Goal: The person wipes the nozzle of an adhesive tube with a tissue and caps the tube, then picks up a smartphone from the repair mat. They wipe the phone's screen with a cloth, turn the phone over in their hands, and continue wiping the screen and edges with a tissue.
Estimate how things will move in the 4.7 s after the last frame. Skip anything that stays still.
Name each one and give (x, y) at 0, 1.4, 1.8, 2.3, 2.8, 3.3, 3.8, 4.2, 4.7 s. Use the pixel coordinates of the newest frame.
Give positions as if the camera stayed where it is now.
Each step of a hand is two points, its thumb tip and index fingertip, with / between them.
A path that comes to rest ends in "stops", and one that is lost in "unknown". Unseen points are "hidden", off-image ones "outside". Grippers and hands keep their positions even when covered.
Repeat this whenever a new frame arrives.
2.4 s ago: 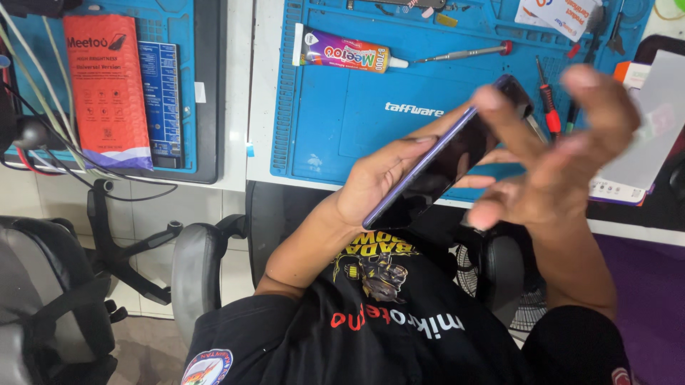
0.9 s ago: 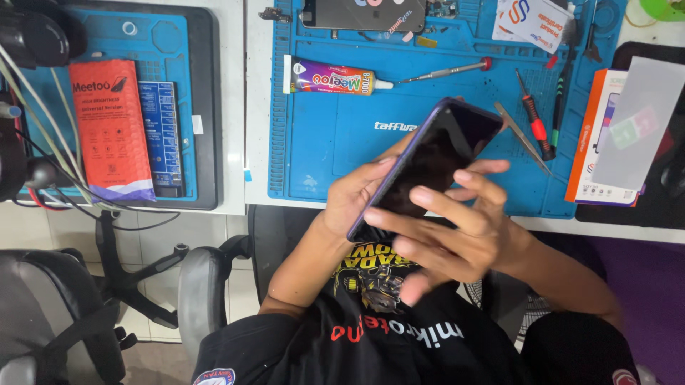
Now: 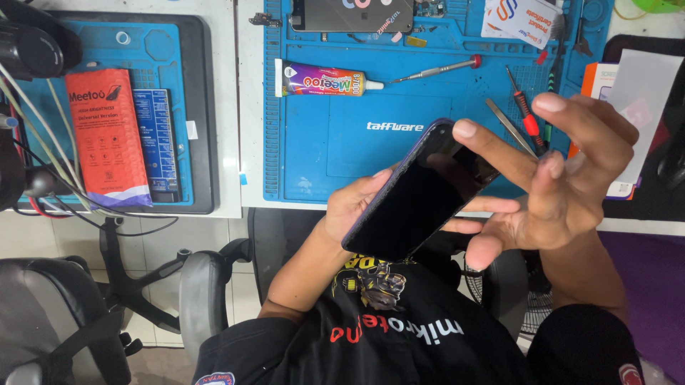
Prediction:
dark smartphone with purple frame: (421, 192) (413, 191) (411, 190) (410, 199) (408, 198) (406, 196) (407, 184) (380, 149) (374, 152)
left hand: (387, 164)/(457, 159) (386, 157)/(456, 150) (383, 160)/(451, 151) (383, 167)/(436, 157) (373, 170)/(454, 153) (372, 171)/(439, 153) (379, 163)/(429, 151) (325, 125)/(398, 84) (322, 128)/(408, 116)
right hand: (466, 259)/(537, 147) (476, 267)/(529, 137) (453, 268)/(498, 116) (440, 308)/(454, 169) (487, 281)/(540, 162) (446, 279)/(499, 146) (406, 289)/(401, 195) (438, 284)/(493, 233) (519, 214)/(589, 182)

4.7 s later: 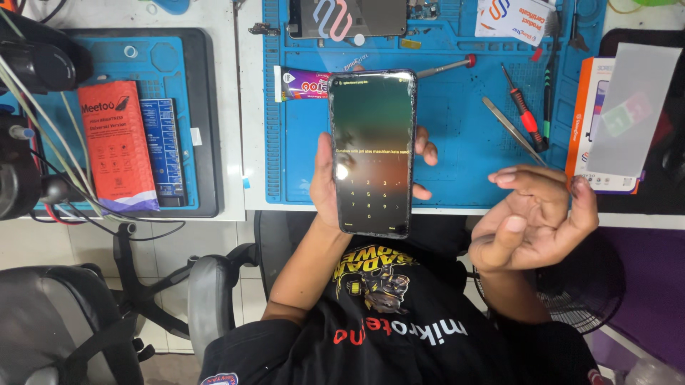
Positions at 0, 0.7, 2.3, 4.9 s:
dark smartphone with purple frame: (372, 153) (389, 183) (385, 152) (397, 166)
left hand: (321, 131)/(404, 117) (323, 169)/(378, 95) (314, 149)/(330, 120) (468, 205)/(457, 90)
right hand: (517, 210)/(586, 176) (515, 168)/(545, 176) (507, 166)/(506, 152) outside

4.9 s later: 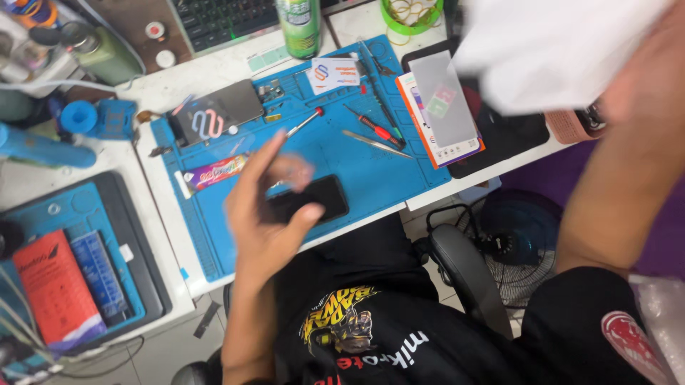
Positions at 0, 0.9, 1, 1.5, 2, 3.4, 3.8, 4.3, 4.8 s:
white tissue: (557, 51) (216, 194) (230, 225) (202, 205) (197, 192) (195, 156) (201, 132) (227, 139) (247, 141)
left hand: (322, 207)/(274, 137) (172, 250)/(138, 246) (172, 267)/(145, 271) (112, 247)/(102, 209) (30, 231)/(151, 155) (145, 129)/(142, 133) (164, 147)/(118, 129) (189, 145)/(136, 122) (219, 143)/(158, 112)
right hand: outside (313, 157)/(297, 126) (335, 161)/(317, 139) (273, 111)/(250, 55) (252, 108)/(230, 49) (226, 128)/(209, 87) (227, 141)/(208, 101) (252, 114)/(240, 106) (253, 111)/(247, 100)

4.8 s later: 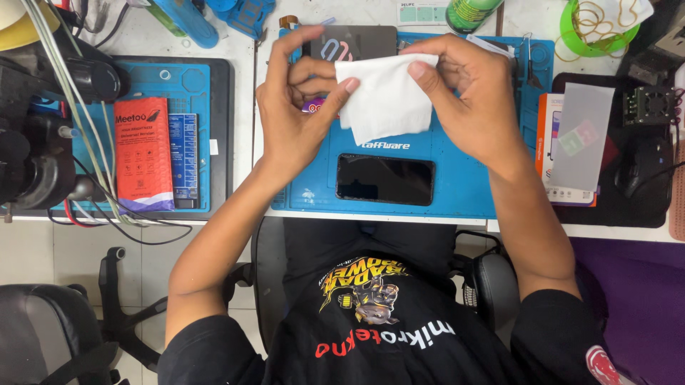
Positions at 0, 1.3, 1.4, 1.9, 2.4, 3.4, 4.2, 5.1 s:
white tissue: (385, 96) (368, 116) (369, 115) (348, 103) (321, 100) (279, 129) (272, 123) (276, 121)
black computer mouse: (645, 167) (645, 167) (645, 167) (645, 167) (645, 167) (659, 172) (645, 178) (646, 179)
left hand: (354, 85)/(319, 28) (319, 104)/(336, 85) (337, 115)/(340, 86) (328, 119)/(315, 89) (298, 112)/(278, 85) (269, 136)/(239, 120) (262, 134)/(234, 118) (263, 134)/(237, 116)
right hand: (411, 68)/(407, 54) (408, 111)/(384, 110) (410, 107)/(382, 108) (346, 114)/(337, 97) (318, 109)/(301, 94) (648, 167)/(670, 154) (622, 186)/(637, 162) (625, 191)/(636, 164)

